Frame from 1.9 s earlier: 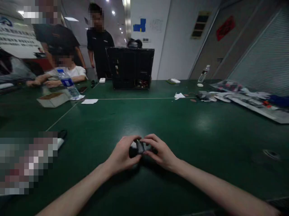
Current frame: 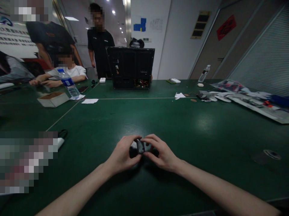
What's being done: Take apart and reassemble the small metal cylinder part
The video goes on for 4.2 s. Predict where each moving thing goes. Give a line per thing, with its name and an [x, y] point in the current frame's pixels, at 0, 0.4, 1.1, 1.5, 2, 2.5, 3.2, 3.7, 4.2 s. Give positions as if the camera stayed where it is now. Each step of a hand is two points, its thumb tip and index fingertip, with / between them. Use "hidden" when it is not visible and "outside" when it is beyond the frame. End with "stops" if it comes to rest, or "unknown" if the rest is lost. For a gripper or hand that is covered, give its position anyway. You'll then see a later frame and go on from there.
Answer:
left hand: [139, 154]/[142, 139] [139, 153]/[141, 138] [141, 154]/[142, 139] [141, 151]/[143, 142] [139, 154]/[142, 140] [143, 161]/[143, 141] [143, 156]/[144, 148] [143, 155]/[144, 148] [143, 159]/[143, 145]
right hand: [146, 155]/[141, 143] [148, 154]/[142, 140] [146, 155]/[141, 140] [144, 154]/[140, 143] [147, 152]/[143, 140] [147, 154]/[142, 140] [146, 151]/[143, 149] [151, 150]/[148, 149] [151, 154]/[147, 145]

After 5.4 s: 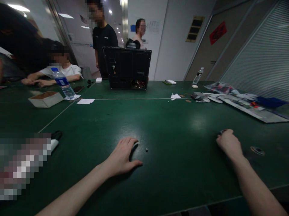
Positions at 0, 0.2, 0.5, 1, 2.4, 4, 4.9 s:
right hand: [219, 135]/[225, 133] [219, 135]/[229, 132] [195, 129]/[201, 118] [149, 152]/[146, 150] [146, 143]/[142, 144] [225, 127]/[224, 125] [227, 132]/[227, 132]

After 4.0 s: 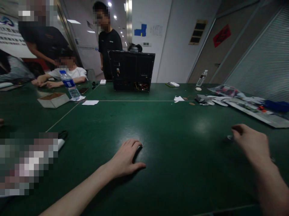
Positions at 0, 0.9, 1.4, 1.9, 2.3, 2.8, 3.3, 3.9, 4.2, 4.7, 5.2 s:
larger silver metal cylinder: hidden hidden hidden [249, 154] [169, 147] [149, 152] [149, 152] [149, 152] [149, 153] [148, 152] [147, 152]
left hand: [146, 167]/[145, 146] [148, 165]/[146, 147] [148, 166]/[146, 146] [147, 166]/[146, 147] [147, 166]/[146, 147] [145, 166]/[145, 147] [147, 164]/[147, 146] [148, 159]/[146, 148] [149, 160]/[146, 151] [147, 158]/[147, 149] [146, 159]/[146, 147]
right hand: [231, 130]/[230, 128] [234, 136]/[233, 135] [235, 137]/[241, 135] [248, 149]/[246, 148] [176, 151]/[166, 145] [150, 160]/[142, 146] [149, 162]/[142, 145] [147, 163]/[144, 149] [144, 164]/[145, 151] [147, 163]/[142, 149] [148, 162]/[144, 152]

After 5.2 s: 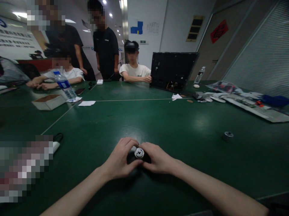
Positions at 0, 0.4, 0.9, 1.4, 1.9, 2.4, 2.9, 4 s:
left hand: [139, 160]/[140, 148] [140, 160]/[140, 149] [141, 161]/[139, 152] [141, 158]/[142, 148] [137, 150]/[140, 144] [138, 151]/[140, 145] [139, 152]/[139, 146] [138, 154]/[137, 148]
right hand: [142, 164]/[138, 154] [141, 164]/[138, 154] [140, 166]/[138, 153] [142, 164]/[135, 148] [141, 169]/[136, 139] [141, 164]/[136, 143] [142, 163]/[137, 141] [141, 162]/[133, 143]

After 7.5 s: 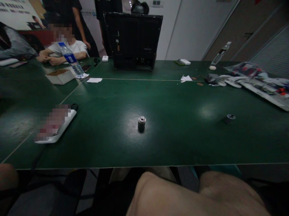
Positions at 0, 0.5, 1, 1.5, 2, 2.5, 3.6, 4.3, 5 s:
larger silver metal cylinder: [142, 124] [142, 124] [142, 124] [142, 124] [142, 122] [143, 122] [145, 120] stops

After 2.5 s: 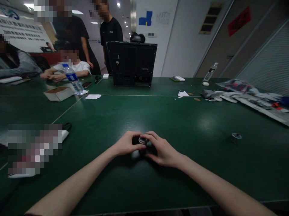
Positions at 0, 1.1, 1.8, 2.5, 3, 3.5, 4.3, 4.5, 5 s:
larger silver metal cylinder: [143, 143] [145, 142] [146, 140] [145, 141] [146, 145] [143, 143] [144, 143] [161, 134] hidden
left hand: [147, 148]/[148, 142] [148, 137]/[149, 140] [147, 136]/[150, 142] [149, 151]/[150, 141] [152, 156]/[152, 146] [150, 151]/[149, 142] [148, 150]/[149, 134] [143, 142]/[147, 132] [141, 139]/[146, 133]
right hand: [148, 155]/[141, 137] [146, 153]/[146, 134] [149, 150]/[147, 132] [150, 149]/[147, 134] [151, 143]/[150, 144] [155, 146]/[151, 145] [146, 150]/[144, 142] [159, 143]/[159, 134] unknown

